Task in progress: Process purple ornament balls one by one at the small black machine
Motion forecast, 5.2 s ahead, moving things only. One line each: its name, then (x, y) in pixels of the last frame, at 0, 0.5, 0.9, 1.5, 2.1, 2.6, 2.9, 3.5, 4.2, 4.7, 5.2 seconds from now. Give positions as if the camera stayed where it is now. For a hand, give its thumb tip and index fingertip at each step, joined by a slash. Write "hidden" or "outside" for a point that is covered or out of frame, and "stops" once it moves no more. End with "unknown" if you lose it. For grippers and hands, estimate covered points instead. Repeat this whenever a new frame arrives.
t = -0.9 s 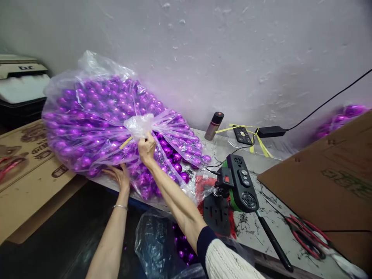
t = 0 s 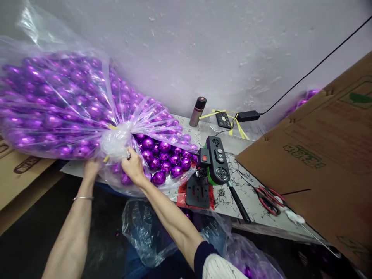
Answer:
large clear bag of purple ornaments: (87, 116) (95, 116) stops
black machine lever handle: (239, 205) (239, 205) (239, 205) (239, 205) (239, 205) (239, 205) (239, 205) (239, 205) (228, 214) (225, 213) (237, 212)
purple ornament ball: (166, 167) (166, 167) (166, 167) (166, 167) (171, 173) (192, 185) (198, 187) (203, 187) (204, 187) (205, 188) (208, 199)
left hand: (105, 149)/(104, 153) (125, 192)/(123, 181) (155, 182)/(153, 171) (166, 173)/(166, 162) (171, 172)/(170, 166) (194, 187)/(185, 180) (200, 191)/(192, 177) (202, 194)/(196, 181) (204, 196)/(197, 182) (204, 195)/(196, 182) (194, 200)/(186, 182)
right hand: (124, 156)/(120, 150) (146, 190)/(145, 173) (157, 218)/(153, 203) (177, 228)/(168, 220) (183, 233)/(175, 226) (188, 238)/(181, 231) (193, 239)/(186, 232) (232, 218)/(251, 206) (228, 210)/(217, 213) (224, 211)/(214, 212) (233, 201)/(225, 212)

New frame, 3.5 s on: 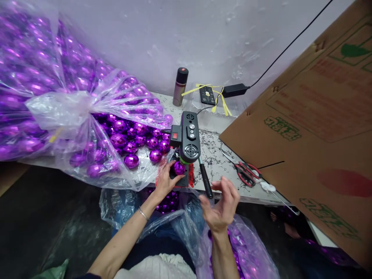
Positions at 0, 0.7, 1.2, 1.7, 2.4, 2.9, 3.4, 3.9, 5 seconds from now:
black machine lever handle: (206, 181) (198, 190) (196, 190) (203, 189) stops
purple ornament ball: (180, 167) (179, 167) (179, 168) (175, 179) (175, 179) (175, 179) (175, 179) hidden hidden
purple ornament ball: (155, 157) (155, 157) (155, 157) (155, 157) (160, 165) (162, 164) (165, 167) (171, 168) (179, 168)
left hand: (182, 174)/(175, 162) (184, 175)/(177, 163) (184, 175)/(177, 163) (172, 180)/(164, 164) (165, 168)/(161, 157) (165, 164)/(162, 156) (169, 170)/(164, 158) (175, 174)/(170, 160) (183, 175)/(178, 161)
right hand: (201, 194)/(217, 181) (198, 187)/(189, 190) (195, 188)/(187, 190) (202, 178)/(193, 189) (198, 180)/(191, 189) stops

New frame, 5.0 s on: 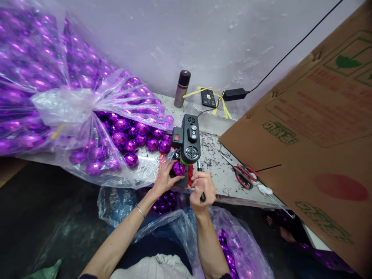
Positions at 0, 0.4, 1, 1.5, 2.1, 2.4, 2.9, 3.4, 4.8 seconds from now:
black machine lever handle: (202, 189) (199, 190) (197, 190) (209, 182) (203, 185) (203, 187) (203, 187) (203, 187) (198, 189)
purple ornament ball: (179, 168) (180, 168) (179, 169) (175, 175) (178, 190) (178, 190) (178, 190) (178, 190) hidden
purple ornament ball: (164, 146) (164, 146) (164, 146) (164, 146) (165, 145) (158, 158) (166, 164) (173, 165) (179, 168)
left hand: (182, 175)/(178, 161) (182, 175)/(178, 162) (183, 175)/(178, 161) (183, 181)/(178, 164) (164, 151)/(168, 139) (161, 162)/(157, 150) (167, 165)/(167, 159) (176, 172)/(171, 159) (182, 174)/(177, 161)
right hand: (198, 181)/(191, 188) (196, 185)/(189, 189) (197, 186)/(188, 189) (205, 174)/(196, 185) (200, 179)/(191, 187) (200, 178)/(192, 187) (200, 178)/(192, 188) (199, 178)/(192, 188) (197, 183)/(188, 188)

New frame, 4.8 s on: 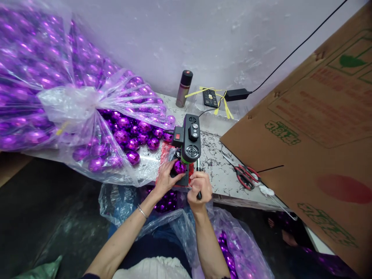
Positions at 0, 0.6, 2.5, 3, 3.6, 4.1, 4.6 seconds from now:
open clear plastic bag: (152, 211) (152, 211) (151, 214) (144, 236) (157, 238) (157, 234) (159, 238)
black machine lever handle: (199, 188) (198, 188) (207, 179) stops
left hand: (183, 173)/(178, 160) (183, 173)/(178, 160) (157, 241)/(160, 246) outside outside (151, 222)/(157, 209) (151, 202)/(148, 205)
right hand: (197, 181)/(189, 186) (196, 184)/(188, 187) (207, 211)/(216, 210) (228, 213)/(226, 215) (239, 187)/(245, 182) (166, 210)/(159, 199) (177, 216)/(179, 218)

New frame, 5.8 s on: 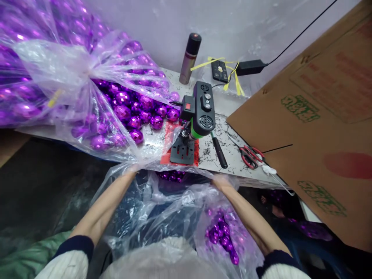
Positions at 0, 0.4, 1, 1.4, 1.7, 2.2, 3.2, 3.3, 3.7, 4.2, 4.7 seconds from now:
open clear plastic bag: hidden (164, 209) (164, 206) (164, 207) (159, 204) stops
purple ornament ball: (156, 122) (156, 122) (156, 122) (156, 122) (156, 122) (156, 122) (167, 144) (169, 144) (179, 147) (185, 147) (186, 147)

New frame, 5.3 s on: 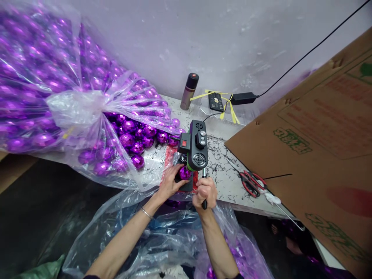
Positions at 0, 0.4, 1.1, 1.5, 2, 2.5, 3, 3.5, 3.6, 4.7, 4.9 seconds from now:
black machine lever handle: (205, 196) (200, 194) (210, 194) (209, 195) (212, 194) (212, 195) (205, 197) (203, 196) (201, 196) (212, 197) (215, 193)
purple ornament ball: (185, 173) (184, 173) (177, 189) (177, 189) hidden hidden hidden hidden hidden hidden hidden
purple ornament ball: (138, 162) (138, 162) (138, 162) (150, 161) (174, 169) (184, 171) (185, 172) (185, 172) (185, 170) hidden hidden
purple ornament ball: hidden hidden hidden (137, 148) (137, 148) (137, 148) (137, 148) (137, 148) (137, 148) (143, 149) (161, 167)
left hand: (188, 180)/(184, 165) (188, 179)/(185, 165) (147, 167)/(146, 161) (156, 165)/(149, 154) (177, 171)/(173, 161) (186, 177)/(182, 164) (187, 178)/(183, 165) (188, 178)/(184, 164) (189, 178)/(184, 164) (149, 155)/(141, 140) (165, 169)/(163, 157)
right hand: (202, 191)/(195, 193) (199, 191)/(194, 193) (207, 183)/(199, 193) (206, 184)/(199, 193) (207, 182)/(200, 192) (207, 184)/(199, 192) (203, 189)/(194, 192) (201, 189)/(194, 193) (201, 188)/(194, 194) (208, 183)/(199, 193) (211, 179)/(203, 190)

